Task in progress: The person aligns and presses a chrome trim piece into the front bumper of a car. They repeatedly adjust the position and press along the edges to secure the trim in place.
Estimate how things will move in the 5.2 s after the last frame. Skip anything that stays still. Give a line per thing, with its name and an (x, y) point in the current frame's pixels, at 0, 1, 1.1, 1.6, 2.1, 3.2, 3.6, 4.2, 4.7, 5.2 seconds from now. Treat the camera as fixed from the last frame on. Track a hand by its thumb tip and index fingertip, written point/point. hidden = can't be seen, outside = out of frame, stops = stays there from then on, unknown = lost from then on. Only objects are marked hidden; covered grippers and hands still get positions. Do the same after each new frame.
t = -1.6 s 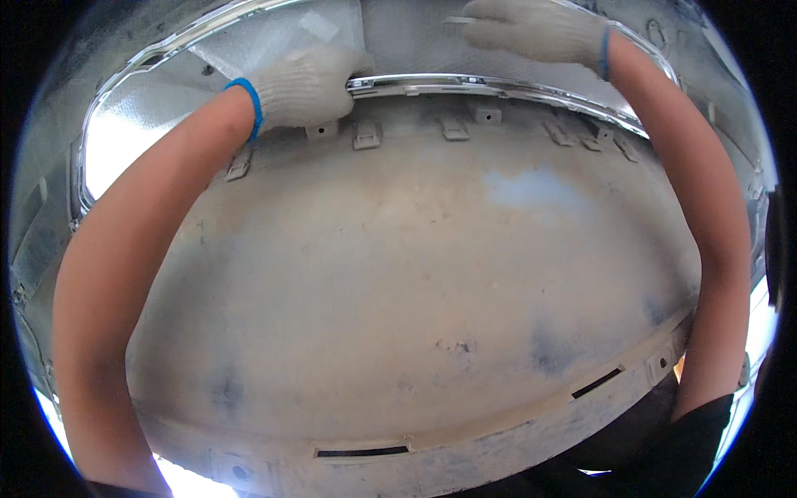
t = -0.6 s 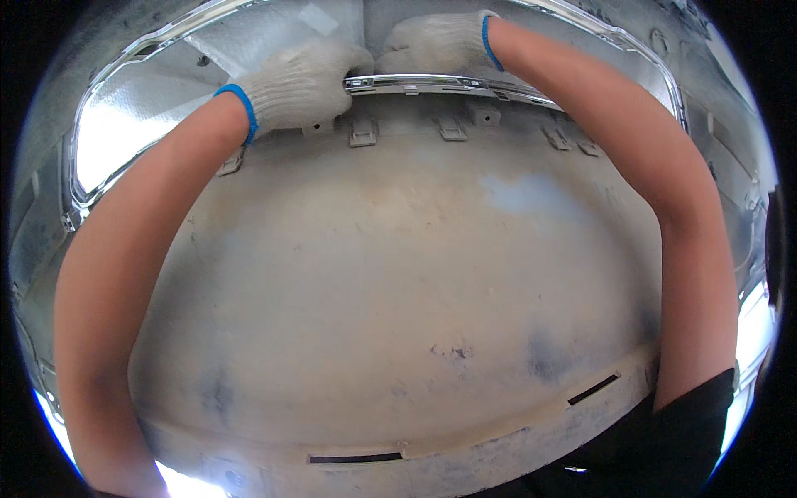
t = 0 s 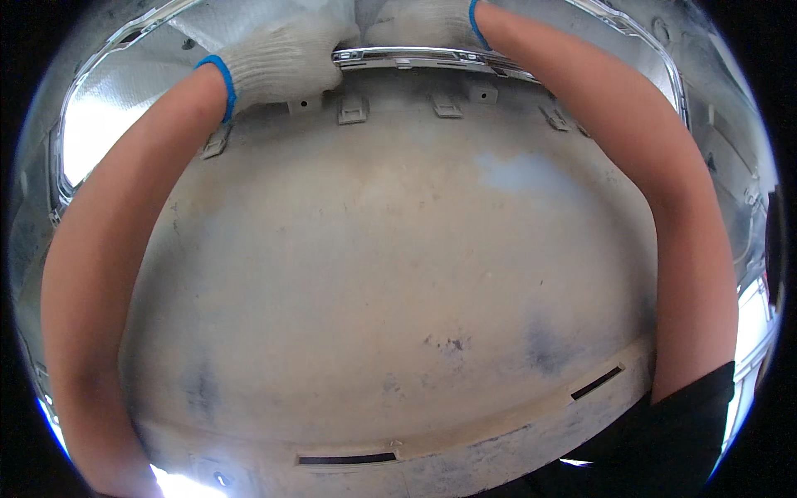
chrome trim frame: (398, 57) (401, 55) (402, 57) (406, 56) (397, 54) (399, 53) (399, 55) (349, 55) (353, 62) (355, 66)
thin metal pry tool: hidden hidden hidden (423, 31) (505, 55) (533, 30) (571, 99) (539, 4) outside outside
left hand: (326, 73)/(338, 55) (330, 72)/(340, 50) (333, 71)/(343, 48) (339, 73)/(339, 53) (323, 74)/(324, 58) (323, 73)/(325, 58) (323, 75)/(325, 56) (296, 48)/(306, 16) outside outside
right hand: (367, 46)/(384, 49) (369, 43)/(391, 41) (371, 45)/(392, 43) (425, 24)/(443, 25) (507, 76)/(499, 53) (544, 73)/(538, 42) (593, 102)/(591, 93) (554, 19)/outside outside outside

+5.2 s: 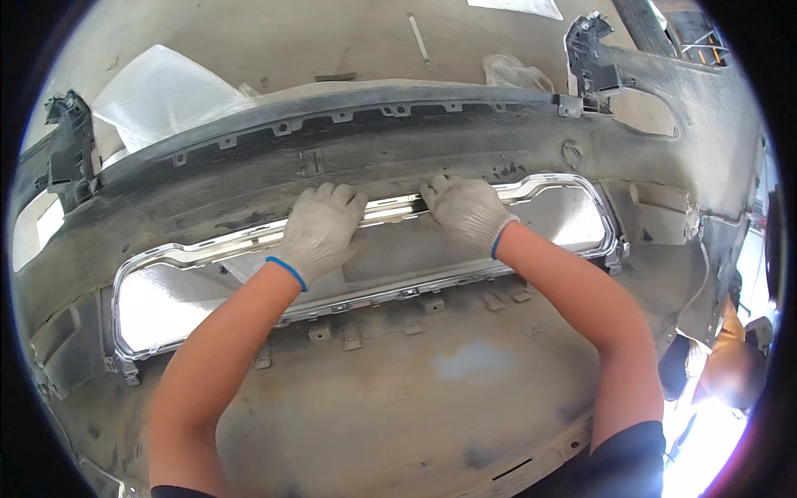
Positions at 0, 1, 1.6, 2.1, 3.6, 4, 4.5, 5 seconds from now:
thin metal pry tool: (421, 213) (421, 206) (400, 192) (392, 195) (456, 172) (465, 174) (279, 209) (283, 205)
left hand: (357, 236)/(357, 202) (356, 197)/(366, 201) (352, 192)/(363, 185) (355, 193)/(363, 188) (422, 185)/(425, 180) (245, 214)/(266, 199) (237, 216)/(250, 205) (245, 215)/(256, 206)
right hand: (429, 216)/(430, 189) (427, 212)/(435, 190) (412, 203)/(421, 191) (405, 203)/(412, 189) (464, 192)/(469, 174) (466, 188)/(472, 175) (297, 216)/(302, 204) (296, 216)/(308, 201)

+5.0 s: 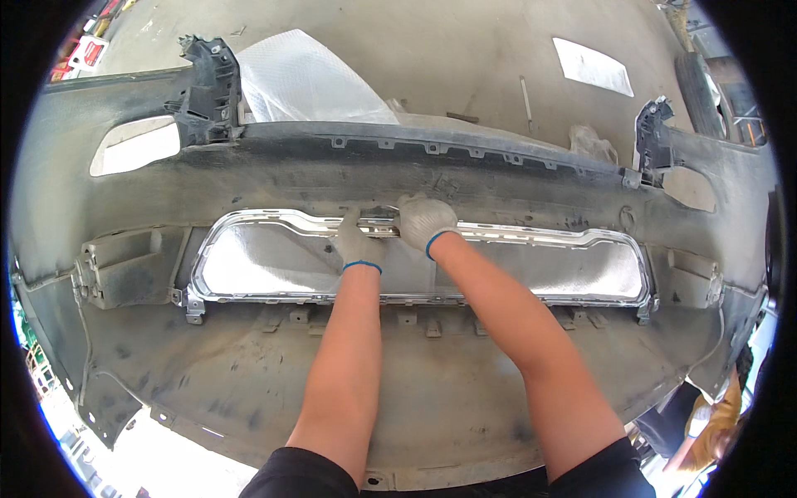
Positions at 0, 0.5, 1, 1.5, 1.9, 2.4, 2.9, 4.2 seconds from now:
chrome trim frame: (433, 300) (430, 297) (413, 302) (387, 297) (383, 299) (383, 301) (376, 296) (436, 294)
thin metal pry tool: (391, 208) (355, 189) (301, 201) (305, 198) (302, 199) (301, 202) (298, 200) hidden
left hand: (353, 208)/(363, 203) (263, 210)/(281, 198) (259, 200)/(270, 193) (214, 214)/(226, 198) (228, 214)/(231, 210) (225, 218)/(227, 213) (193, 236)/(208, 219) (237, 199)/(251, 191)
right hand: (402, 220)/(412, 210) (365, 202)/(373, 195) (304, 211)/(318, 206) (303, 208)/(319, 199) (303, 209)/(319, 200) (299, 209)/(315, 201) (298, 210)/(314, 198) (545, 306)/(549, 294)

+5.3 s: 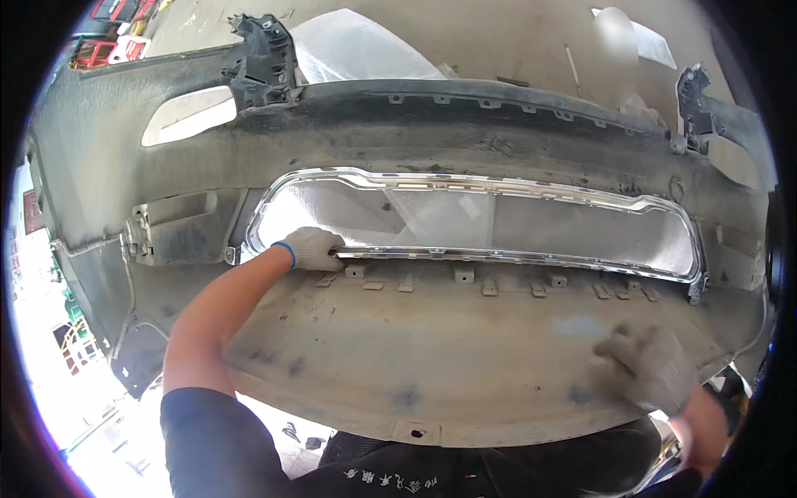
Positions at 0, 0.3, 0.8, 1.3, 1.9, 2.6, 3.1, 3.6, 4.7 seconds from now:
chrome trim frame: (489, 256) (502, 256) (494, 266) (496, 257) (499, 259) (493, 259) (511, 258) stops
dusty car front bumper: (489, 304) (489, 304) (489, 304) (489, 304) (489, 304) (489, 304) (507, 315) (504, 334) (571, 324)
thin metal pry tool: hidden (416, 238) hidden hidden hidden hidden hidden hidden (683, 443)
left hand: (341, 269)/(340, 250) (350, 269)/(358, 252) (348, 269)/(353, 253) (281, 262)/(298, 236) (302, 263)/(303, 252) (297, 267)/(297, 255) (330, 328)/(330, 276) (366, 422)/(365, 359) (578, 392)/(571, 375)
right hand: (619, 361)/(609, 346) (432, 261)/(437, 239) (421, 272)/(432, 262) (412, 267)/(423, 256) (415, 266)/(431, 256) (505, 217)/(520, 204) (702, 347)/(708, 336) (692, 339)/(694, 334) (701, 416)/(715, 409)

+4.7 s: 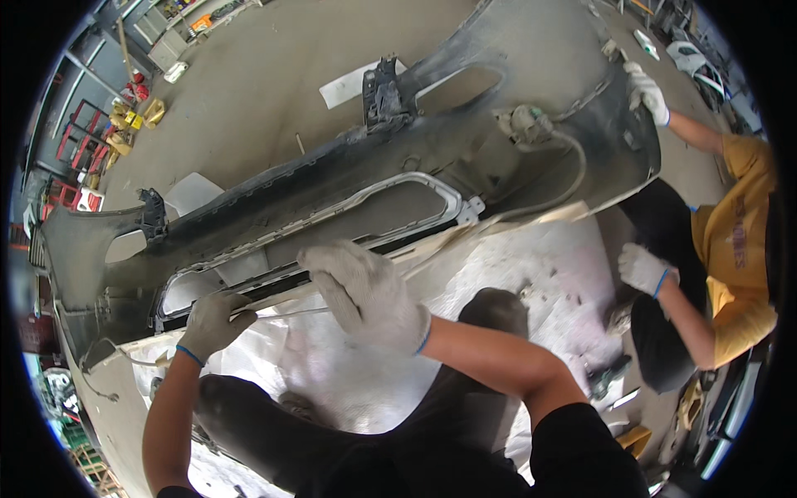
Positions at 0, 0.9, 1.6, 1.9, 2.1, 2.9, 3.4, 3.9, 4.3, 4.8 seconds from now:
chrome trim frame: (268, 275) (270, 273) (299, 283) (297, 281) (295, 281) (295, 282) (293, 276) (297, 283) (296, 280) (275, 280)
dusty car front bumper: (280, 293) (316, 197) stops
thin metal pry tool: (305, 311) (508, 144) (496, 222) (498, 222) (504, 228) (493, 225) stops
left hand: (253, 316)/(247, 305) (367, 228)/(360, 231) (461, 221)/(459, 207) (471, 225)/(474, 208) (465, 224)/(471, 205) (453, 215)/(452, 203) (478, 219)/(477, 208) (485, 209)/(482, 217) (482, 207)/(481, 215) (485, 227)/(484, 228)
right hand: (322, 276)/(315, 254) (523, 147)/(517, 147) (502, 226)/(505, 228) (507, 229)/(510, 230) (512, 227)/(514, 227) (491, 231)/(505, 231) (496, 231)/(505, 231) (492, 226)/(502, 233) (491, 229)/(502, 236) (491, 228)/(495, 237)

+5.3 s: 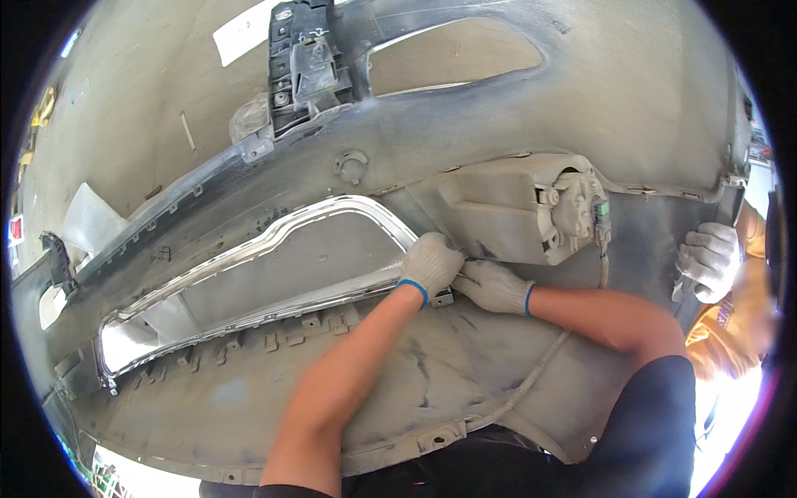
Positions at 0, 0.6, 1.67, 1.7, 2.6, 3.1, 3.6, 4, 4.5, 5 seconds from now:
thin metal pry tool: (462, 273) (478, 272) (460, 271) (459, 273) (457, 262) (460, 264) (453, 265) (449, 264) (449, 264) (457, 253)
left hand: (459, 252)/(444, 255) (462, 256)/(452, 258) (444, 255)/(447, 252) (445, 254)/(447, 253) (398, 275)/(399, 266) (399, 282)/(401, 274) (390, 288)/(392, 277) (380, 271)/(373, 264) (386, 295)/(378, 287) (431, 256)/(426, 254)
right hand: (454, 283)/(459, 281) (491, 287)/(491, 283) (453, 280)/(467, 282) (453, 280)/(467, 282) (448, 275)/(476, 275) (449, 277)/(474, 275) (457, 269)/(463, 284) (457, 262)/(461, 289) (449, 259)/(451, 286) (454, 264)/(451, 285)

